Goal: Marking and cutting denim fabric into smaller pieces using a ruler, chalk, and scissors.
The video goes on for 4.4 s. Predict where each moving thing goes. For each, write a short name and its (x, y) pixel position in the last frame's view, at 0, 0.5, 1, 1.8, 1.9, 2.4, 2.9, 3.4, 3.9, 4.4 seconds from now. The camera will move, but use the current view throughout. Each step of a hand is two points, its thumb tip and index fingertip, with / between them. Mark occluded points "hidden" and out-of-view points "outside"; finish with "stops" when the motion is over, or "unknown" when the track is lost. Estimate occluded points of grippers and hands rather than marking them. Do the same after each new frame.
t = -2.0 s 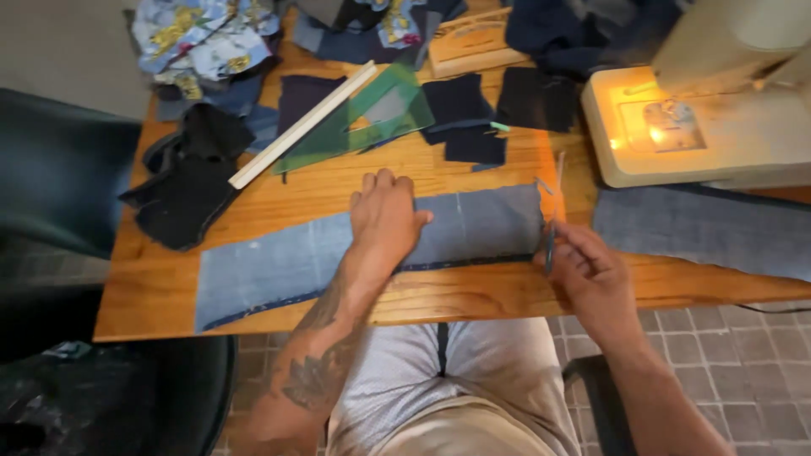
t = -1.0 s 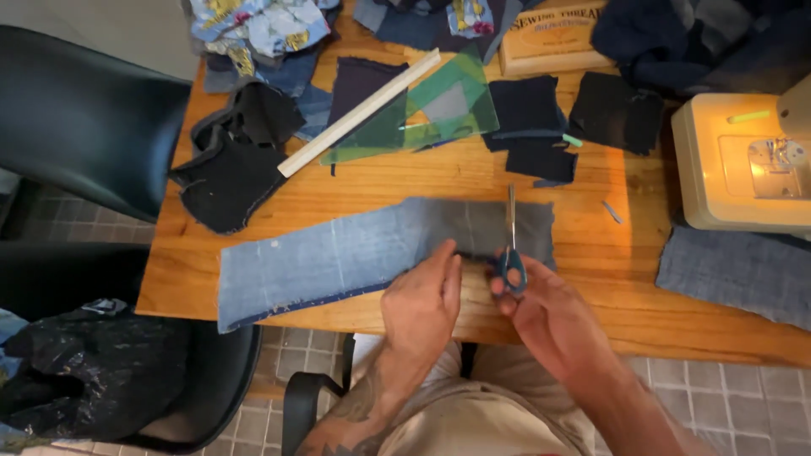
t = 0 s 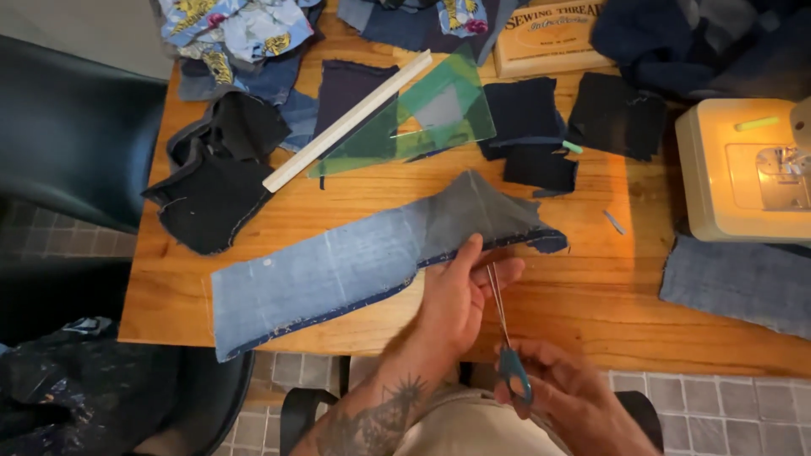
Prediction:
blue-handled scissors: (507, 342) (510, 319) (508, 316) (504, 320) (507, 319) (510, 312) (510, 319) (514, 311) (518, 301) (519, 293)
light blue denim strip with dark hem: (380, 257) (384, 264) (382, 265) (382, 265) (383, 264) (385, 268) (385, 268) (385, 268) stops
left hand: (479, 238)/(488, 240) (486, 263)/(489, 283) (488, 267)/(480, 293) (491, 269)/(479, 306) (495, 271)/(502, 305) (495, 271)/(535, 291) (495, 275)/(500, 305) (498, 279)/(510, 313) (502, 280)/(524, 298) (503, 285)/(517, 292)
right hand: (521, 372)/(504, 353) (515, 351)/(496, 326) (515, 349)/(495, 323) (510, 352)/(491, 328) (512, 350)/(493, 332) (517, 343)/(496, 339) (513, 349)/(495, 329) (516, 339)/(497, 324) (524, 334)/(507, 313) (528, 327)/(510, 310)

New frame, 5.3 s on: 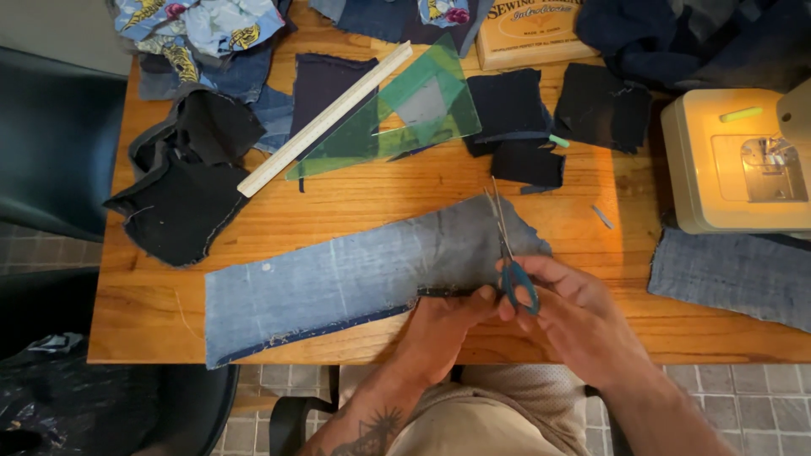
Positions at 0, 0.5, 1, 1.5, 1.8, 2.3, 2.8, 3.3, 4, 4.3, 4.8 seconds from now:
blue-handled scissors: (508, 257) (509, 232) (587, 215) (484, 295) (480, 368) (472, 345) (469, 336) (472, 343) (466, 328) (465, 328) (470, 312)
light blue denim strip with dark hem: (378, 269) (373, 266) (363, 275) (356, 273) (361, 272) (370, 275) (374, 280) stops
denim square with faded patch: hidden hidden (548, 250) (572, 251) stops
left hand: (496, 289)/(499, 286) (495, 285)/(509, 287) (443, 290)/(470, 297) (421, 275)/(428, 291) (426, 280)/(435, 297) (437, 285)/(454, 302) (453, 296)/(473, 335) (453, 297)/(440, 332) (454, 303)/(472, 339) (455, 306)/(481, 336) (457, 308)/(471, 334)
right hand: (516, 292)/(497, 270) (512, 266)/(497, 246) (576, 239)/(576, 216) (493, 335)/(476, 306) (497, 400)/(475, 381) (482, 375)/(464, 372) (478, 366)/(474, 372) (476, 372)/(462, 361) (470, 360)/(459, 355) (470, 361)/(453, 345) (476, 346)/(463, 330)

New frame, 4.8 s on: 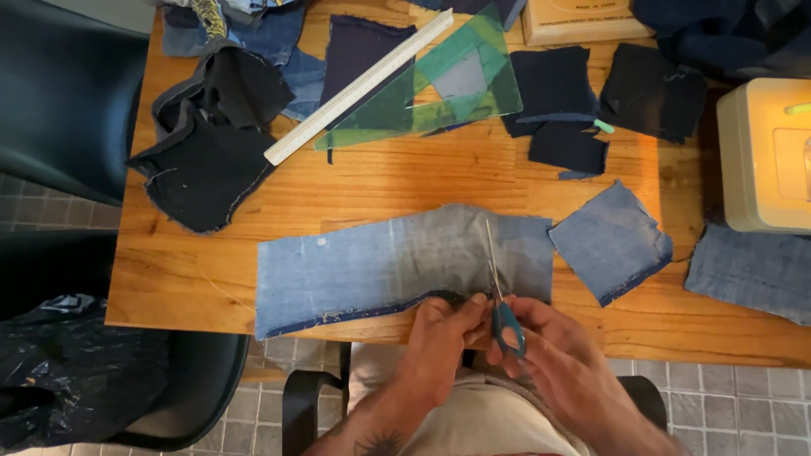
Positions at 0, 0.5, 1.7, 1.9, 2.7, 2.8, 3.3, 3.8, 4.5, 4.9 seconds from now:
blue-handled scissors: (499, 298) (500, 283) (506, 231) (527, 226) (501, 226) (510, 223) (513, 229) (480, 357) (471, 318) (470, 318)
light blue denim strip with dark hem: (405, 262) (394, 263) (383, 264) (380, 265) (397, 257) (404, 245) (396, 241) (410, 237) (419, 249) (420, 249)
blue denim square with dark hem: hidden hidden hidden (511, 262) (579, 247) stops
left hand: (485, 293)/(499, 320) (488, 292)/(488, 332) (490, 301)/(510, 305) (487, 291)/(498, 310) (321, 265)/(295, 264) (310, 240)/(296, 245) (398, 280)/(412, 274) (429, 269)/(431, 283) (454, 278)/(453, 315) (456, 280)/(454, 314)
right hand: (506, 332)/(490, 315) (508, 320)/(487, 297) (509, 258)/(495, 244) (526, 256)/(515, 244) (502, 254)/(506, 222) (510, 249)/(512, 219) (510, 256)/(510, 229) (491, 389)/(471, 378) (478, 347)/(461, 340) (474, 348)/(457, 338)

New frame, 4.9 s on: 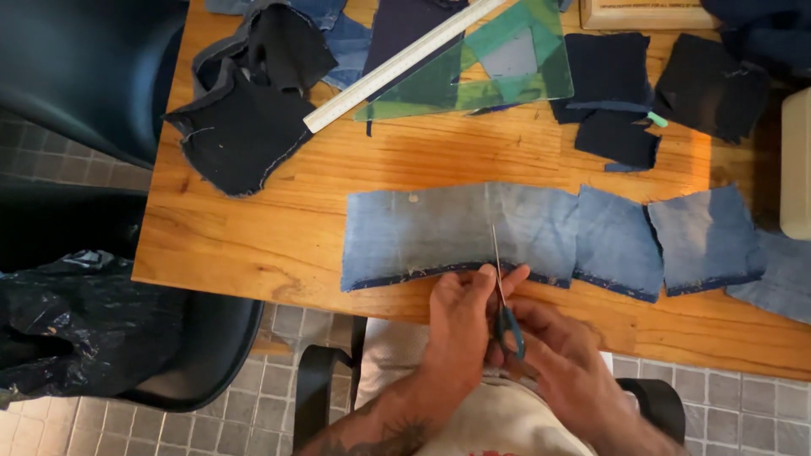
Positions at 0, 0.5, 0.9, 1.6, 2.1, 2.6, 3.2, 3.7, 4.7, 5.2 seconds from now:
blue-handled scissors: (503, 304) (503, 306) (507, 295) (515, 268) (521, 246) (520, 237) (526, 207) (612, 172) (486, 316) (494, 331)
light blue denim strip with dark hem: (459, 229) (461, 226) (461, 229) (449, 229) (441, 225) (438, 221) (438, 215) (438, 215) (462, 207) (461, 209)
light blue denim square with dark hem: hidden hidden hidden hidden hidden (551, 213) (551, 213) (575, 212) (599, 210) (599, 210)
left hand: (492, 264)/(488, 298) (494, 267)/(504, 306) (497, 270)/(530, 274) (498, 274)/(485, 306) (505, 288)/(488, 317) (503, 284)/(479, 312) (501, 284)/(491, 302) (471, 295)/(478, 297) (436, 243)/(453, 276) (454, 244)/(470, 258)
right hand: (508, 333)/(487, 323) (507, 338)/(488, 332) (513, 324)/(495, 300) (517, 303)/(497, 283) (523, 275)/(505, 265) (524, 268)/(505, 251) (522, 234)/(511, 225) (603, 197)/(598, 186) (499, 346)/(481, 348) (511, 358)/(489, 358)

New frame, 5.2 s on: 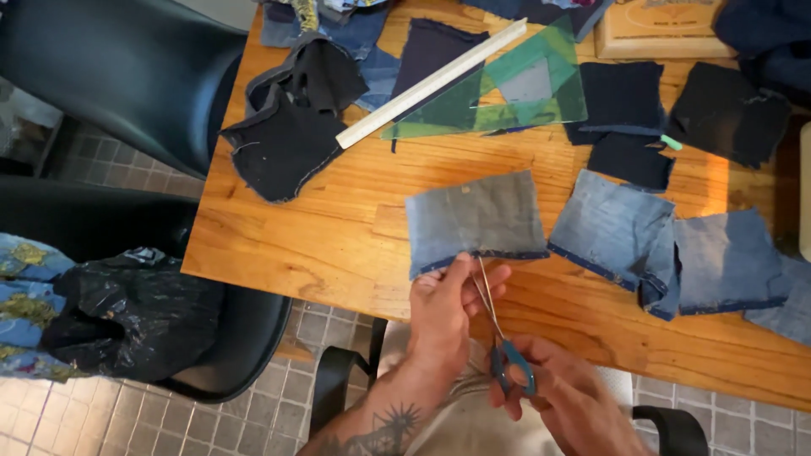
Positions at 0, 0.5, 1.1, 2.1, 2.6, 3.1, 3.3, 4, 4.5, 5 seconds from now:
blue-handled scissors: (501, 338) (490, 315) (487, 307) (486, 284) (490, 269) (495, 256) (495, 253) (496, 216) (481, 176) (472, 140)
light blue denim strip with dark hem: (475, 222) (478, 227) (483, 230) (478, 233) (473, 233) (466, 233) (464, 231) (463, 225) (448, 223) (404, 224)
left hand: (467, 254)/(481, 268) (468, 265)/(472, 298) (477, 268)/(491, 303) (482, 282)/(492, 312) (479, 276)/(449, 309) (483, 275)/(474, 303) (487, 274)/(496, 309) (483, 270)/(493, 276) (471, 264)/(457, 274) (402, 259)/(413, 250)
right hand: (514, 364)/(495, 365) (503, 343)/(484, 337) (497, 335)/(475, 326) (502, 313)/(486, 308) (505, 298)/(492, 290) (503, 285)/(489, 276) (505, 284)/(491, 268) (501, 248)/(488, 233) (486, 206)/(478, 197) (502, 144)/(484, 135)

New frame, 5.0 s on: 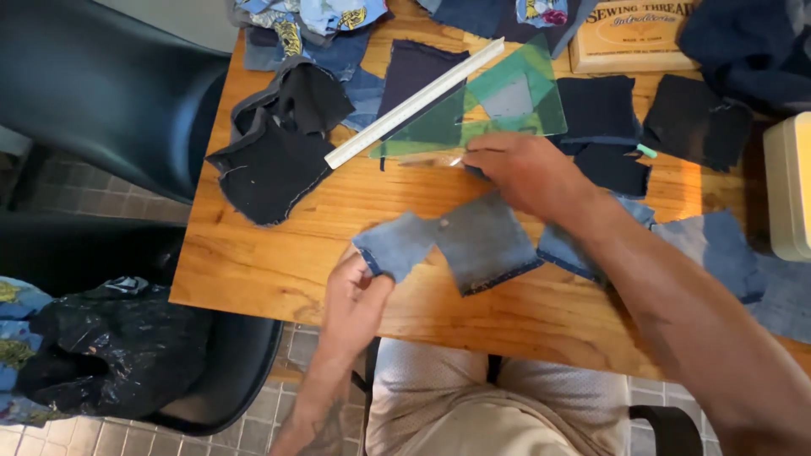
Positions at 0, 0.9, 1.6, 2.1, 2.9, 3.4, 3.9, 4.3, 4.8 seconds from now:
light blue denim strip with dark hem: (395, 244) (500, 235) (500, 235) (500, 235) (490, 250) (475, 240) (491, 243) (468, 271) hidden
light blue denim square with dark hem: (573, 251) (573, 251) (573, 251) (573, 251) (573, 251) (573, 251) (592, 231) (575, 239) (488, 254)
long white ruler: (416, 103) (444, 71) outside outside outside outside hidden hidden hidden
green transparent set square: (492, 106) (482, 96) outside outside stops
left hand: (396, 278)/(406, 269) (394, 98)/(396, 95) outside (494, 133)/(485, 131) (473, 204)/(475, 197) (460, 187)/(469, 182) (484, 205)/(498, 203) (486, 223)/(497, 204) (423, 148)/(442, 139)
right hand: (486, 161)/(468, 153) (507, 145)/(489, 111) (608, 46)/(600, 38) (503, 212)/(513, 181) (500, 212)/(512, 206) (508, 217)/(516, 210) (603, 204)/(615, 183) (585, 219)/(607, 215) (497, 212)/(487, 186)

